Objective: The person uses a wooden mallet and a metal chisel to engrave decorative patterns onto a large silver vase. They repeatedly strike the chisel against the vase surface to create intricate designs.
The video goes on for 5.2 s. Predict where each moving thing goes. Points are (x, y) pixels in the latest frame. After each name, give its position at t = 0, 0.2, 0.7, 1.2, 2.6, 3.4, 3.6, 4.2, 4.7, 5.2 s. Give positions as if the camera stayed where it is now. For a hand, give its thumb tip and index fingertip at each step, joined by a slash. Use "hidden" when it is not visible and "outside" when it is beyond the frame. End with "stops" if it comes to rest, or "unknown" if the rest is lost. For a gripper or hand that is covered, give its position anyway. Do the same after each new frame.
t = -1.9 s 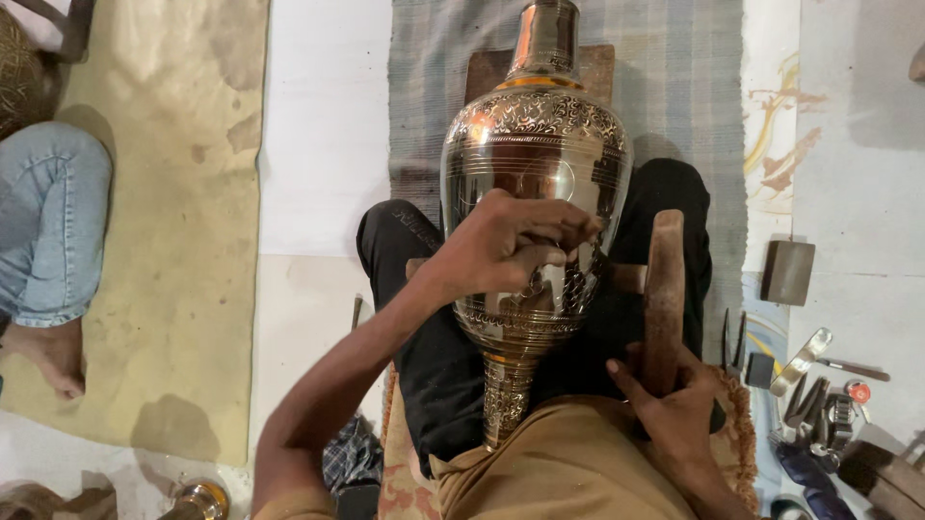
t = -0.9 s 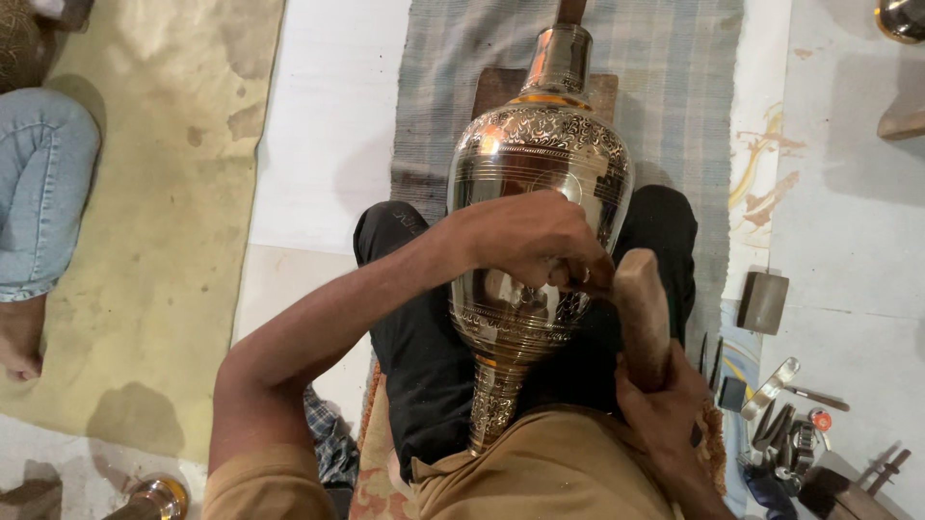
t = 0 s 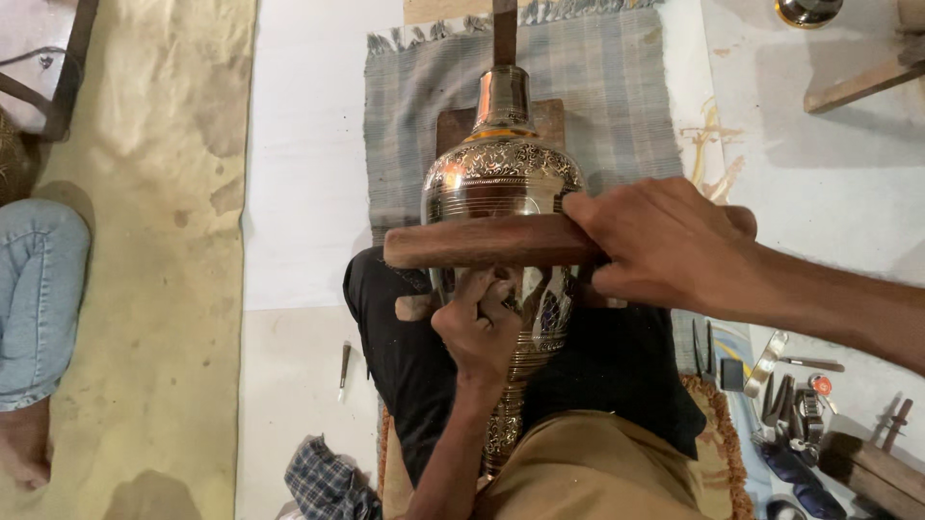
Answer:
wooden mallet stick: (571, 238) (569, 243) (582, 253) (623, 292) (559, 229) (617, 289) (641, 335) (641, 294) (633, 251) (571, 236)
small metal chisel: (504, 280) (504, 291) (513, 269) (535, 272) (497, 290) (535, 281) (555, 304) (529, 260) (540, 264) (505, 282)
left hand: (489, 281)/(492, 261) (484, 283)/(488, 267) (498, 279)/(519, 255) (514, 281)/(560, 270) (480, 278)/(487, 258) (514, 288)/(557, 273) (518, 305)/(562, 293) (510, 268)/(529, 241) (506, 275)/(539, 249) (487, 276)/(505, 258)
right hand: (598, 282)/(596, 231) (592, 277)/(573, 223) (627, 303)/(631, 270) (637, 338)/(646, 315) (577, 262)/(562, 216) (637, 344)/(649, 321) (633, 374)/(647, 356) (614, 356)/(630, 334) (662, 317)/(665, 285) (621, 273)/(625, 240)

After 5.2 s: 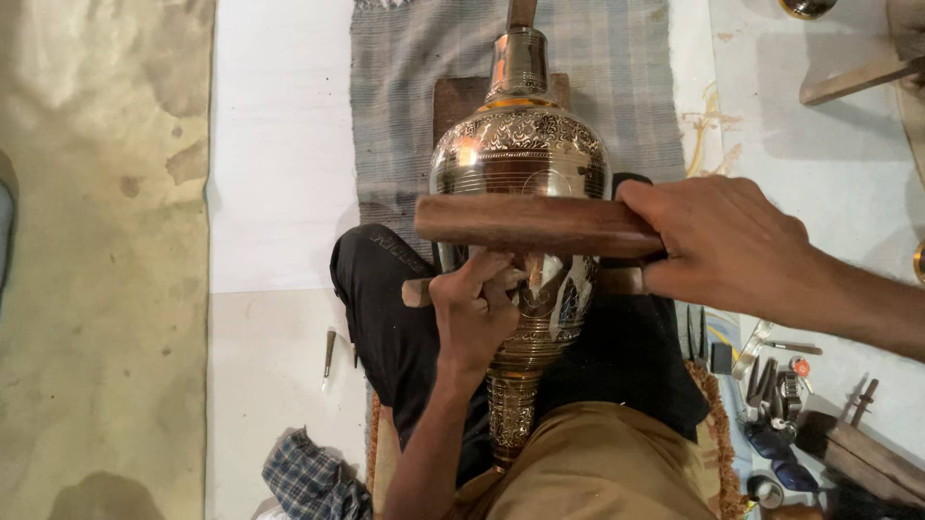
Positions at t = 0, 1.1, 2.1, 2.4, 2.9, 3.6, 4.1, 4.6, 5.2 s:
wooden mallet stick: (593, 228) (576, 223) (660, 310) (590, 252) (602, 221) (526, 208) (519, 232) (600, 248) (612, 305)
small metal chisel: (513, 273) (521, 270) (506, 259) (513, 265) (507, 276) (492, 281) (500, 280) (511, 288) (538, 290)
left hand: (493, 267)/(513, 248) (496, 276)/(519, 248) (513, 265)/(511, 246) (504, 262)/(509, 243) (491, 271)/(504, 263) (487, 277)/(477, 263) (482, 286)/(495, 273) (502, 275)/(522, 273) (512, 299)/(558, 287)
right hand: (644, 268)/(651, 234) (628, 273)/(639, 234) (618, 364)/(634, 350) (608, 312)/(619, 278) (621, 253)/(614, 208) (584, 242)/(565, 202) (559, 254)/(542, 210) (631, 280)/(631, 235) (641, 351)/(650, 328)

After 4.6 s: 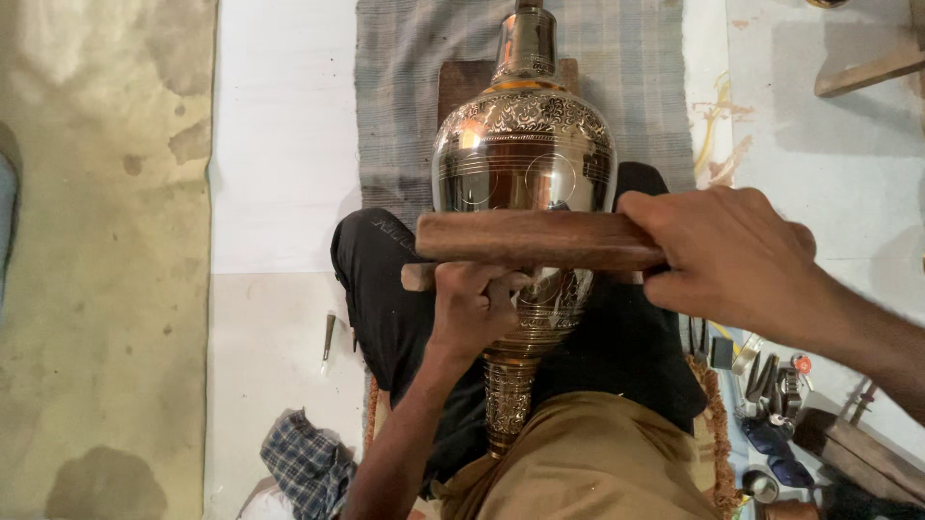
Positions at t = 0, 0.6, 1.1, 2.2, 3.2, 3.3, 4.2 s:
wooden mallet stick: (610, 241) (619, 298) (632, 270) (552, 225) (570, 236) (515, 230) (630, 309)
small metal chisel: (517, 279) (544, 282) (492, 266) (503, 283) (507, 295) (509, 278) (556, 284)
left hand: (509, 266)/(529, 264) (518, 290)/(566, 279) (502, 275)/(497, 255) (489, 272)/(486, 258) (490, 285)/(499, 267) (488, 283)/(505, 261) (536, 293)/(584, 277)
right hand: (640, 275)/(643, 229) (647, 346)/(657, 323) (603, 342)/(618, 322) (578, 252)/(549, 206) (587, 257)/(567, 222) (601, 260)/(581, 218) (642, 360)/(656, 343)

